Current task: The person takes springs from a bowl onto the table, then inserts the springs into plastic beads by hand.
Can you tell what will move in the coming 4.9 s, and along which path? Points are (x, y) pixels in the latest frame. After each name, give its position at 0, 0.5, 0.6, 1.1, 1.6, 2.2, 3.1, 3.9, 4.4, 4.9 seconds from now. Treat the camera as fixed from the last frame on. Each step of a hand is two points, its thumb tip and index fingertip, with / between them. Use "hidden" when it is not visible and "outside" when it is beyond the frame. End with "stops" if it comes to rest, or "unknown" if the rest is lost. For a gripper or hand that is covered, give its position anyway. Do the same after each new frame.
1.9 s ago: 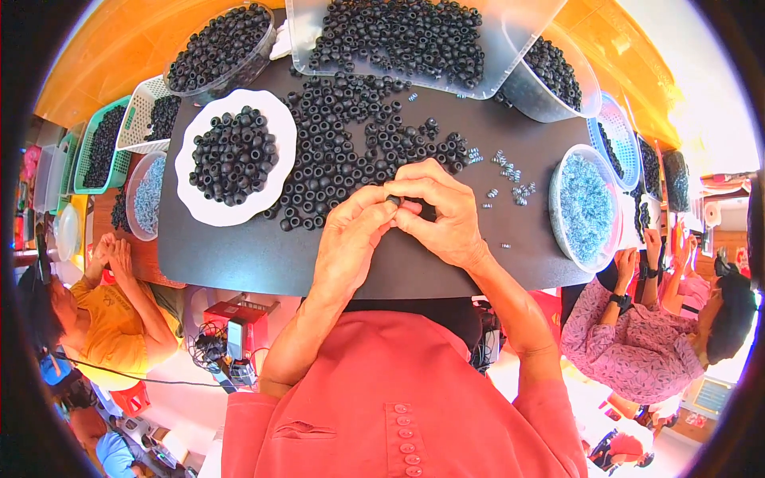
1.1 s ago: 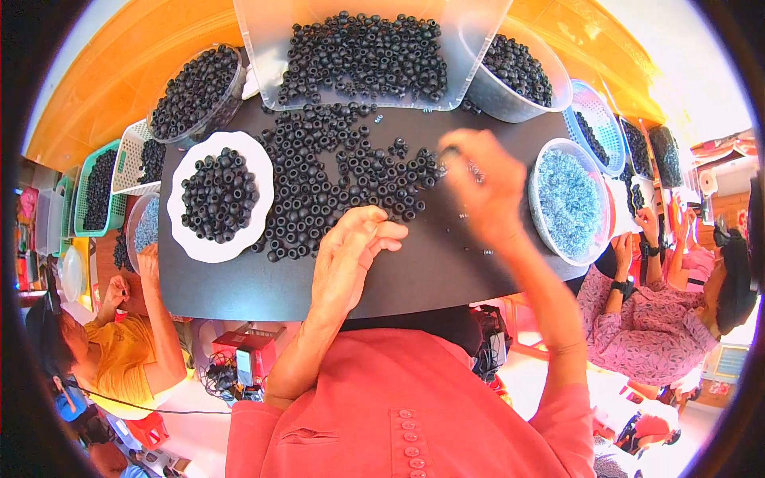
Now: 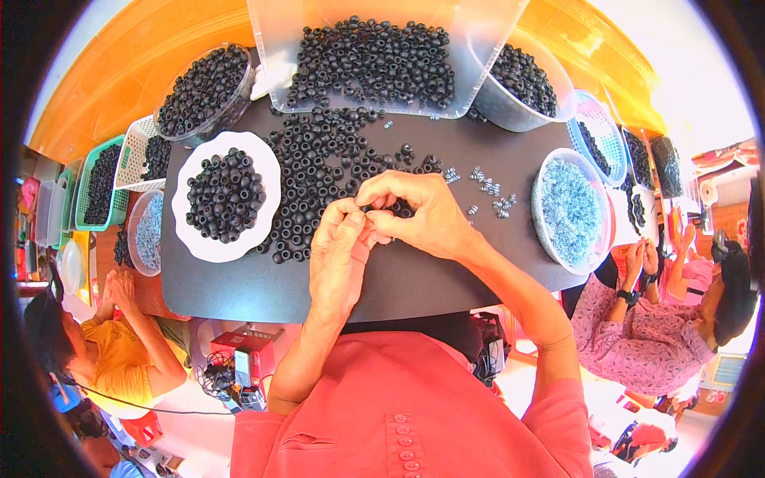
black plastic bead: (365, 210) (371, 216) (374, 217) (373, 215) (379, 220) (384, 227) (383, 225) stops
small metal spring: (387, 124) (387, 124) (387, 131) (383, 171) (380, 215) (383, 219) (388, 225) hidden hidden hidden
left hand: (353, 214)/(362, 208) (369, 224)/(373, 207) (370, 225)/(374, 209) (368, 223)/(373, 209) (369, 224)/(380, 215) (382, 232)/(389, 220) (378, 231)/(384, 222) (375, 226)/(384, 217) (381, 228)/(388, 217) (382, 228)/(388, 215)
right hand: (374, 216)/(367, 203) (387, 188)/(380, 180) (395, 138)/(388, 127) (391, 160)/(385, 154) (392, 216)/(385, 209) (394, 219)/(386, 211) (384, 158)/(377, 144) (396, 219)/(384, 208) (397, 219)/(388, 212) (396, 225)/(386, 206)

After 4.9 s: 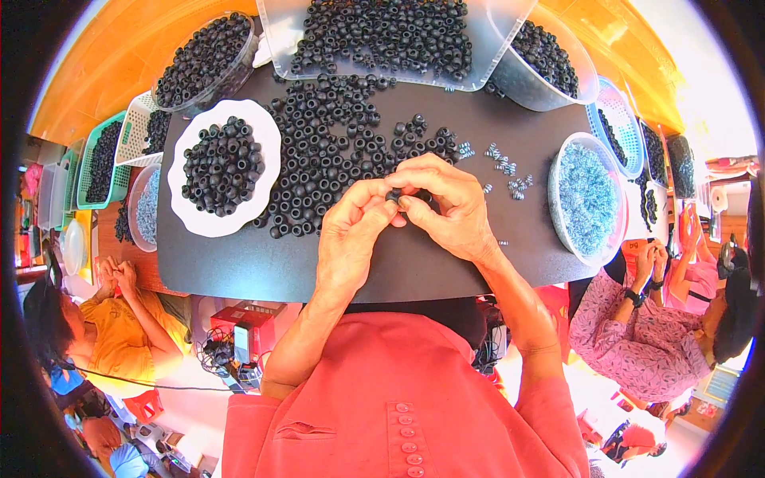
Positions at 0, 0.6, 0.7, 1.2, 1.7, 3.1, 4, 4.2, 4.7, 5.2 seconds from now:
black plastic bead: (393, 196) (394, 201) (394, 200) (394, 203) (398, 202) (398, 200) (395, 203) (394, 201) (389, 199) (405, 185)
left hand: (388, 203)/(396, 190) (385, 206)/(393, 195) (382, 206)/(392, 193) (389, 208)/(397, 198) (386, 207)/(396, 197) (381, 202)/(397, 198) (377, 198)/(394, 205) (376, 196)/(392, 204) (373, 195)/(397, 198) (365, 194)/(391, 196)
right hand: (404, 201)/(394, 180) (396, 206)/(391, 184) (395, 205)/(393, 184) (393, 216)/(390, 186) (394, 211)/(396, 186) (395, 218)/(397, 181) (389, 218)/(391, 187) (388, 215)/(389, 185) (387, 208)/(389, 182) (405, 196)/(410, 174)

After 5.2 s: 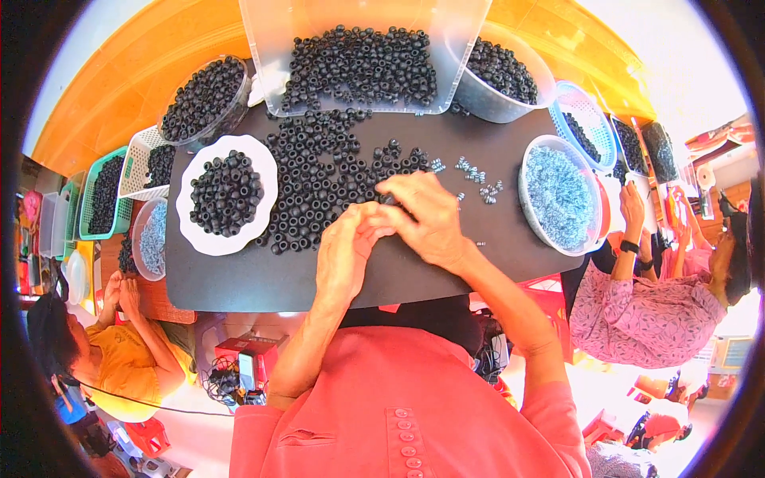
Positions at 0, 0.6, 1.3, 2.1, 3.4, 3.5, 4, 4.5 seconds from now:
black plastic bead: hidden hidden hidden hidden (380, 210) (388, 217) (377, 189) (379, 188)
small metal spring: (418, 114) hidden hidden hidden hidden hidden (400, 164) (394, 170)
left hand: (351, 210)/(374, 210) (364, 216)/(391, 223) (381, 215)/(396, 218) (377, 141)/(381, 136) (368, 192)/(380, 183) stops
right hand: (386, 208)/(387, 188) (427, 119)/(424, 109) (415, 121)/(420, 118) (412, 177)/(408, 166) (381, 188)/(379, 179) (384, 185)/(382, 174) (407, 169)/(403, 160) (402, 174)/(398, 165)

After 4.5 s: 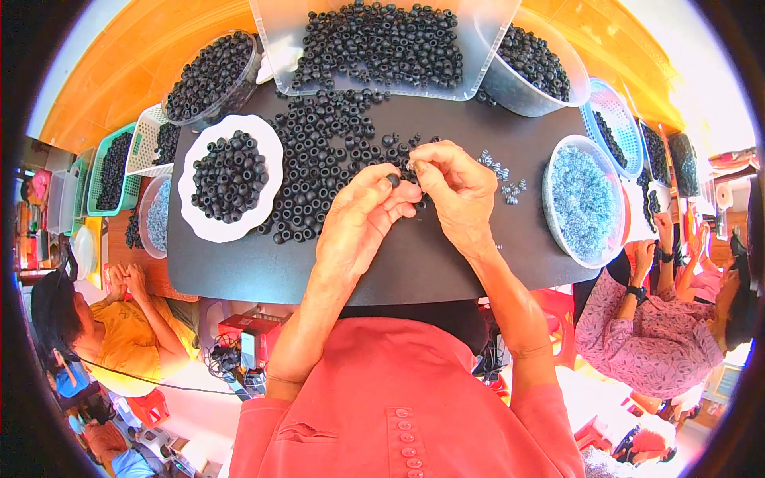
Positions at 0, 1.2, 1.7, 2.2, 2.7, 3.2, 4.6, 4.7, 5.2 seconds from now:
small metal spring: (410, 165) (402, 170) (398, 177) (399, 176) (405, 174) (404, 175) hidden hidden hidden
left hand: (382, 181)/(399, 171) (385, 186)/(398, 175) (394, 187)/(404, 173) (390, 196)/(393, 177) (373, 182)/(390, 173) (378, 180)/(394, 169) (391, 195)/(399, 177) (391, 196)/(399, 180) (390, 194)/(406, 188)
right hand: (419, 166)/(415, 156) (414, 172)/(407, 163) (405, 180)/(397, 172) (406, 178)/(402, 163) (412, 175)/(408, 160) (411, 175)/(406, 163) (408, 180)/(405, 172) (406, 182)/(404, 173) (402, 185)/(402, 186)

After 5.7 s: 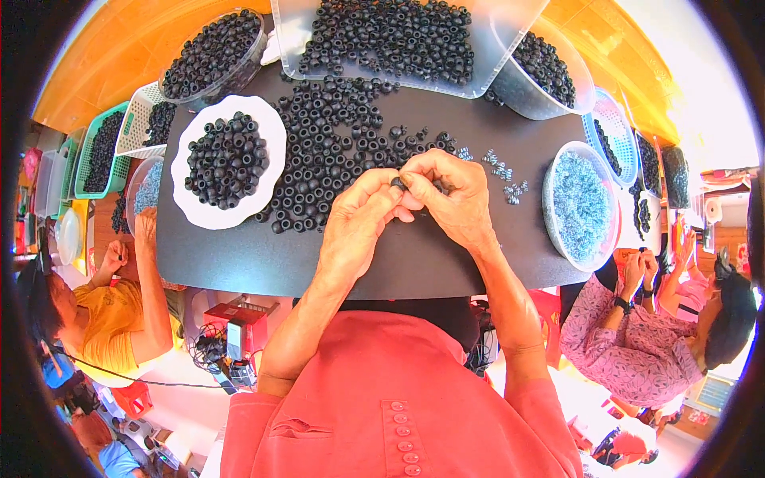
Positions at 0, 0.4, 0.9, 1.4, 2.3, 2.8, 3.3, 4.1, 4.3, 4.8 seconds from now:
black plastic bead: (398, 183) (401, 192) (401, 201) (395, 197) (394, 199) (398, 198) (397, 196) (399, 201) (400, 199) (554, 87)
left hand: (395, 188)/(411, 179) (401, 198)/(412, 192) (395, 206)/(406, 200) (389, 201)/(408, 192) (389, 202)/(406, 196) (391, 202)/(408, 195) (393, 201)/(408, 194) (390, 207)/(406, 196) stops
right hand: (409, 178)/(410, 177) (406, 177)/(405, 175) (407, 130)/(401, 122) (408, 200)/(410, 196) (408, 200)/(400, 191) (415, 199)/(406, 191) (407, 199)/(400, 184) (400, 210)/(399, 186) (399, 208)/(403, 182) (548, 95)/(557, 83)

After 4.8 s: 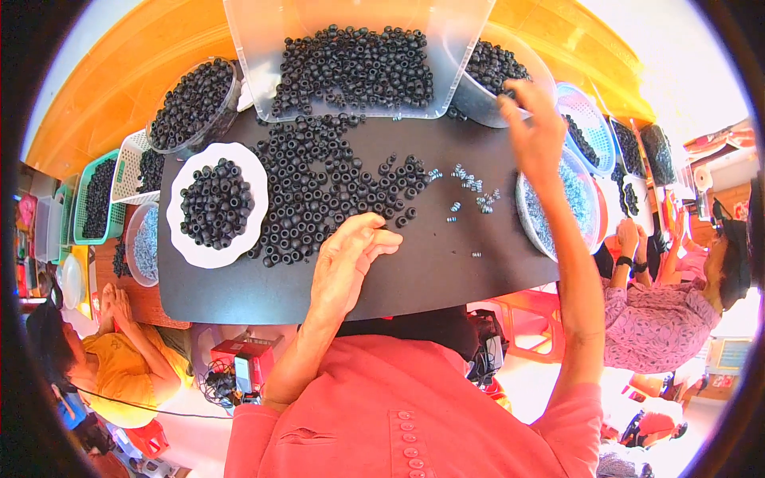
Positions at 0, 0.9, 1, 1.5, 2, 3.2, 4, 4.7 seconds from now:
black plastic bead: hidden (361, 162) (364, 185) (366, 210) stops
small metal spring: (397, 117) (397, 117) (397, 117) (397, 117) (397, 117) (398, 124) (373, 212) hidden
left hand: (364, 231)/(382, 220) (363, 225)/(373, 219) (360, 218)/(368, 207) (349, 208)/(368, 200) (353, 215)/(373, 203) (362, 223)/(374, 214) stops
right hand: (503, 103)/(511, 90) (375, 167)/(365, 153) (376, 190)/(368, 176) (378, 226)/(367, 204) (376, 222)/(362, 201) (404, 128)/(403, 121) (382, 220)/(376, 207) (381, 132)/(377, 125)

